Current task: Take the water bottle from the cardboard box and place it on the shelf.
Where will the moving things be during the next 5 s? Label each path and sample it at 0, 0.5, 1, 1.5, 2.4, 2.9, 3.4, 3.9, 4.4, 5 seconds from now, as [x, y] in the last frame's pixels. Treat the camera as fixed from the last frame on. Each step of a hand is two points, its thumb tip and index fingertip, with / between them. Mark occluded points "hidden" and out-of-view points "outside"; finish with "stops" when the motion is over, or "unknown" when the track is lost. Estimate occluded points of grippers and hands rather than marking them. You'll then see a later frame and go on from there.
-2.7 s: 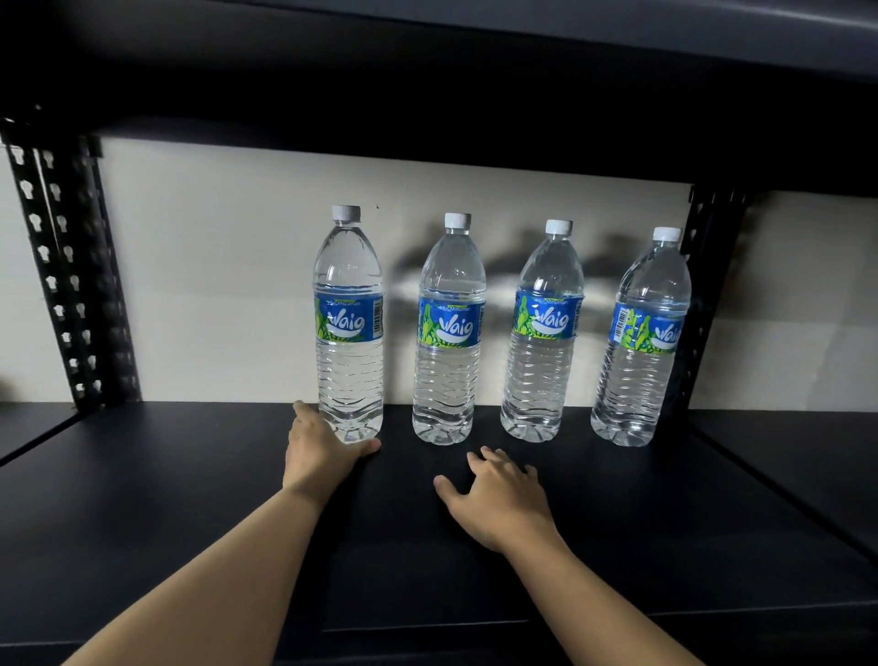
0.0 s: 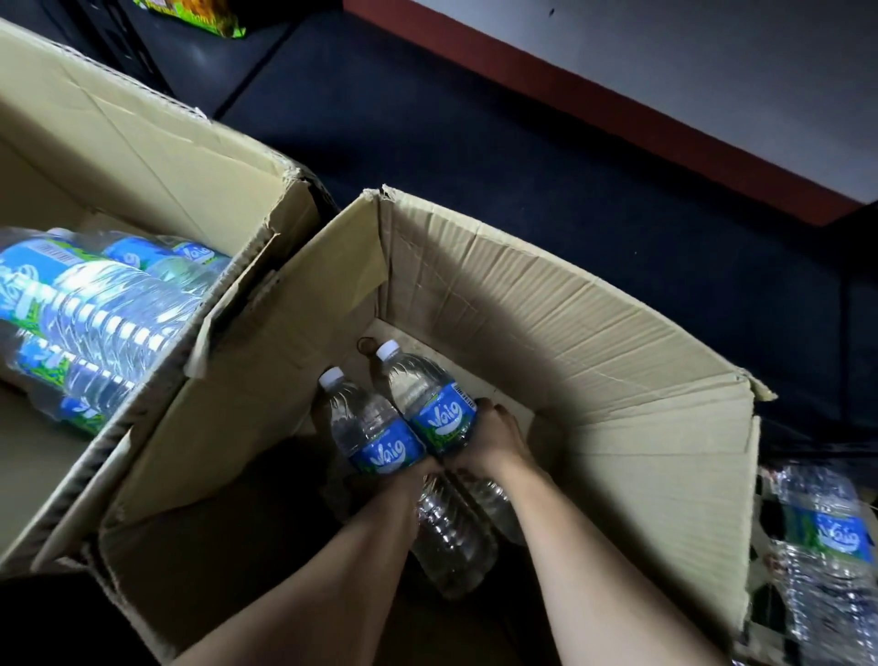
clear water bottle with blue label: [457, 439] [526, 462] [707, 359] hidden hidden outside outside outside outside outside
right hand: [429, 467]/[465, 416] [486, 473]/[543, 448] [608, 416]/[790, 318] unknown

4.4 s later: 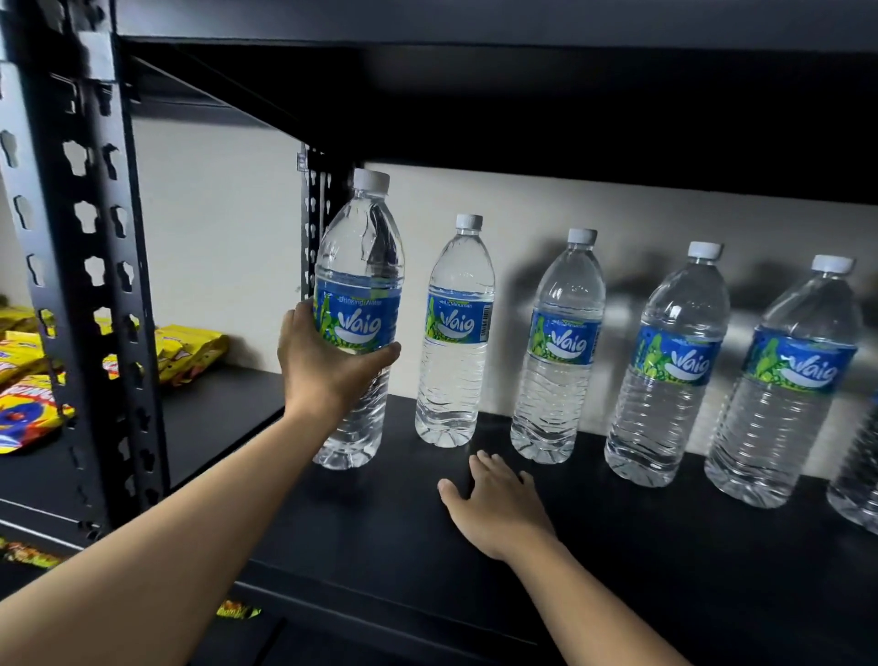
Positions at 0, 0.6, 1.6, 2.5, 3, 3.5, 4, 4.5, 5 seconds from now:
left hand: [399, 345]/[343, 315] [395, 374]/[334, 326] [384, 402]/[336, 393] [381, 428]/[322, 408] [351, 563]/[346, 513] outside outside outside outside
right hand: [445, 475]/[475, 449] [444, 476]/[475, 451] [447, 476]/[479, 464] [451, 475]/[481, 474] [453, 529]/[472, 514] outside outside outside outside

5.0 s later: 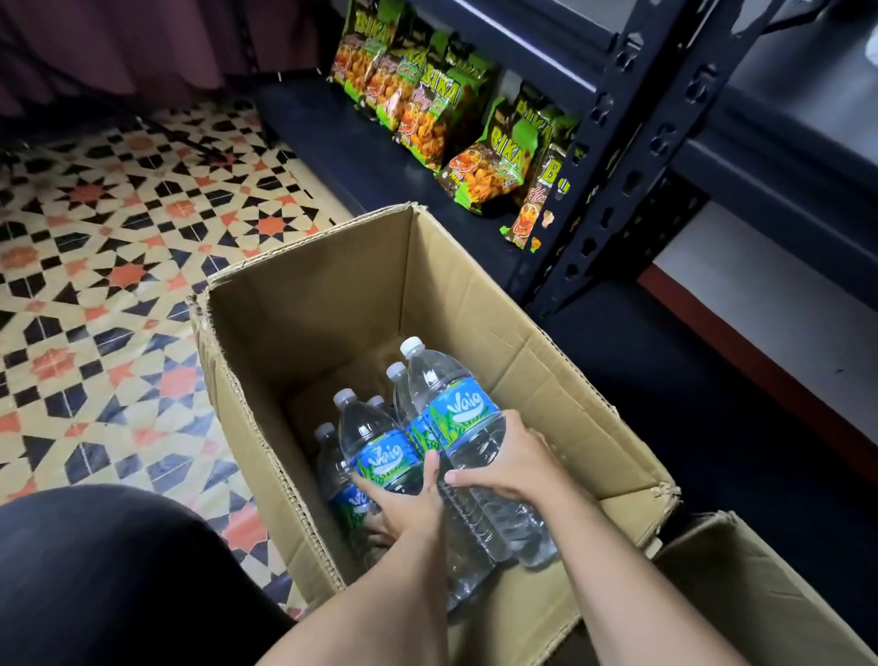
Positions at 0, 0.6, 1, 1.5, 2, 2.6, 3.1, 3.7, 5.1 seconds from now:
clear water bottle with blue label: [476, 448] [474, 444] [483, 419] outside hidden hidden hidden hidden hidden
clear water bottle with blue label: [407, 494] [405, 490] [406, 450] outside hidden hidden hidden hidden hidden
left hand: [429, 453]/[359, 485] [424, 461]/[377, 499] [427, 415]/[378, 450] [815, 439]/[639, 358] unknown
right hand: [442, 478]/[494, 424] [449, 466]/[493, 418] [459, 443]/[499, 391] [755, 486]/outside unknown

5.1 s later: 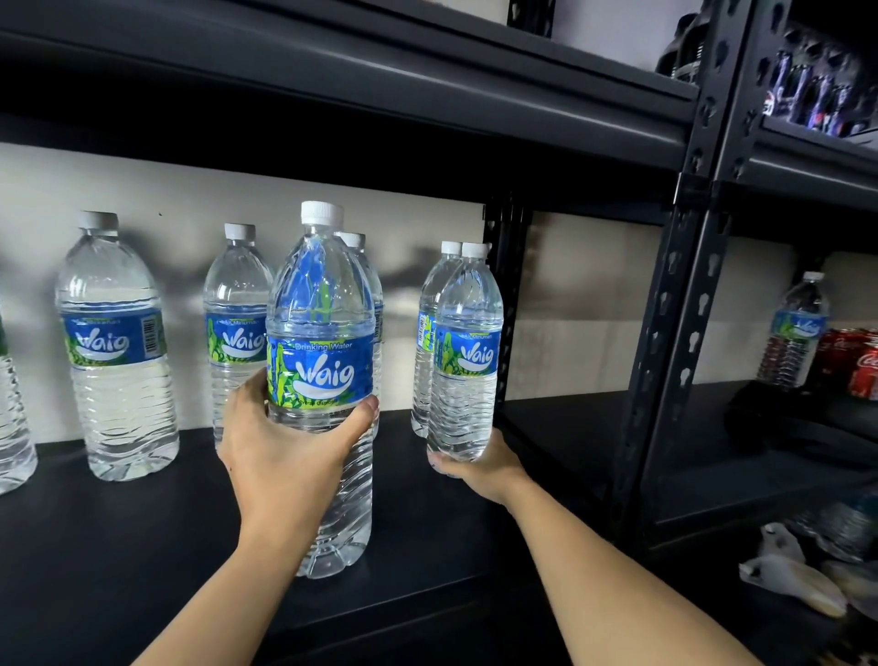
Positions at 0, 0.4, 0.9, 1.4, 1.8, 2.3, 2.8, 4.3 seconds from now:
clear water bottle with blue label: [465, 356] [464, 363] [465, 362] [465, 378] stops
clear water bottle with blue label: [322, 387] [366, 357] [364, 370] [360, 364] [359, 358] [359, 358] [361, 360] [200, 448]
left hand: [373, 398]/[298, 368] [408, 372]/[333, 343] [407, 397]/[334, 359] [398, 447]/[338, 413] [394, 467]/[336, 423] [393, 464]/[339, 432] [394, 461]/[340, 440] outside
right hand: [423, 461]/[449, 440] [441, 467]/[474, 445] [440, 461]/[476, 438] [440, 458]/[477, 444] [440, 457]/[478, 444] [442, 457]/[475, 446] [443, 458]/[476, 447] outside

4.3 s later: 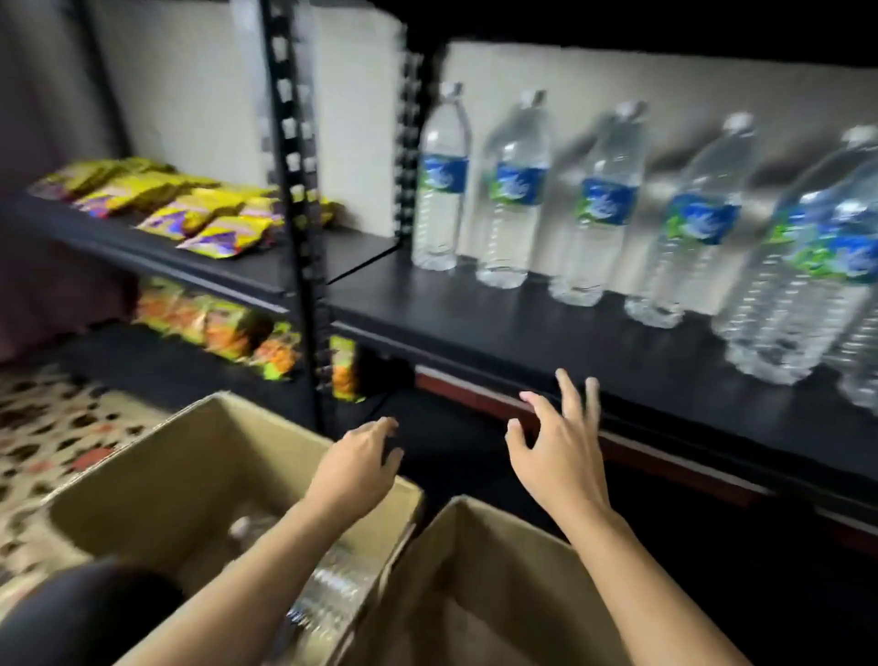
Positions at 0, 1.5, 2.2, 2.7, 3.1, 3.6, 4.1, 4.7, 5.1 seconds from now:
clear water bottle with blue label: [313, 584] [301, 563] [301, 559] [298, 542] [299, 458] [461, 339] [764, 264] [737, 251] [725, 257]
clear water bottle with blue label: hidden [251, 664] outside [242, 622] [226, 506] [362, 359] [630, 255] [637, 232] [623, 224]
left hand: [395, 451]/[388, 424] [277, 627]/outside [273, 629]/outside [267, 591]/[223, 632] [258, 480]/[219, 506] [429, 365]/[354, 330] [687, 263]/[589, 199] [684, 250]/[608, 189] [669, 238]/[595, 182]
right hand: [504, 418]/[517, 390] [290, 598]/[323, 542] [291, 598]/[323, 541] [288, 573]/[317, 530] [291, 499]/[326, 450] [424, 373]/[490, 333] [675, 278]/[762, 256] [680, 264]/[759, 257] [658, 286]/[754, 270]

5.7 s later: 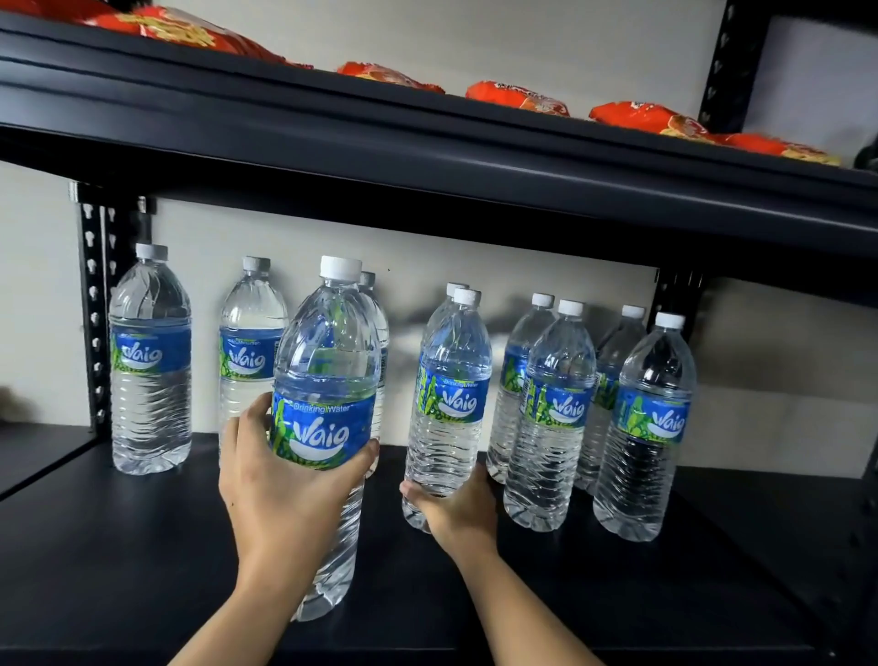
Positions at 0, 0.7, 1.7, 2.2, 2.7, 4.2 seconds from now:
clear water bottle with blue label: [324, 434] [339, 425] [349, 404] stops
left hand: [375, 442]/[280, 388] [386, 429]/[304, 381] [376, 494]/[328, 423] [381, 487]/[338, 449] [376, 507]/[333, 466] [340, 542]/[289, 500]
right hand: [404, 488]/[452, 462] [407, 516]/[450, 486] [407, 507]/[456, 475] [412, 506]/[464, 471] [412, 507]/[454, 476] [429, 538]/[481, 510]

